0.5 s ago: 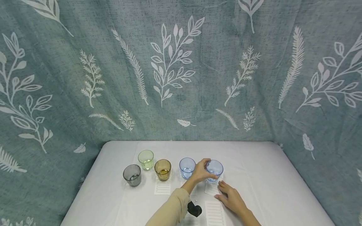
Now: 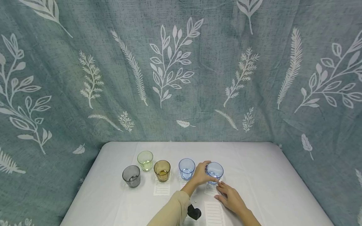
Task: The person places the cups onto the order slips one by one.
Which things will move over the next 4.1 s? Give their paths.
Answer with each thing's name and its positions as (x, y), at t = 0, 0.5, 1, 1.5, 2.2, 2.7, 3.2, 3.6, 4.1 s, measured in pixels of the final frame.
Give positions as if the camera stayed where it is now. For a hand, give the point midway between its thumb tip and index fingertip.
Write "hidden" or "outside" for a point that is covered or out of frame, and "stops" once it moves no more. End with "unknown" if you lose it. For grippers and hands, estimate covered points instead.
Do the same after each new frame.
left hand: (217, 168) (216, 168) (215, 166) (204, 162) (165, 175) (132, 184) (123, 184) (126, 181) (129, 177)
right hand: (219, 188) (218, 188) (218, 188) (219, 188) (219, 189) (209, 195) (176, 212) (171, 220) (181, 214)

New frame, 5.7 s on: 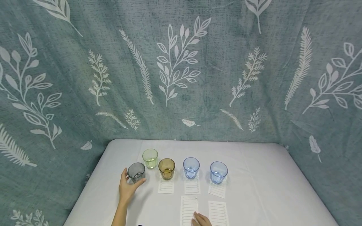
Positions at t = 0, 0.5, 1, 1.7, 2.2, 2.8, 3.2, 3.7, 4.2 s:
gray glass cup: (137, 173) (137, 172) (137, 173) (142, 173) (156, 174) (173, 181) (179, 187) (182, 191) (184, 193)
left hand: (141, 171) (141, 171) (142, 170) (146, 170) (160, 170) (176, 178) (182, 183) (186, 187) (187, 190)

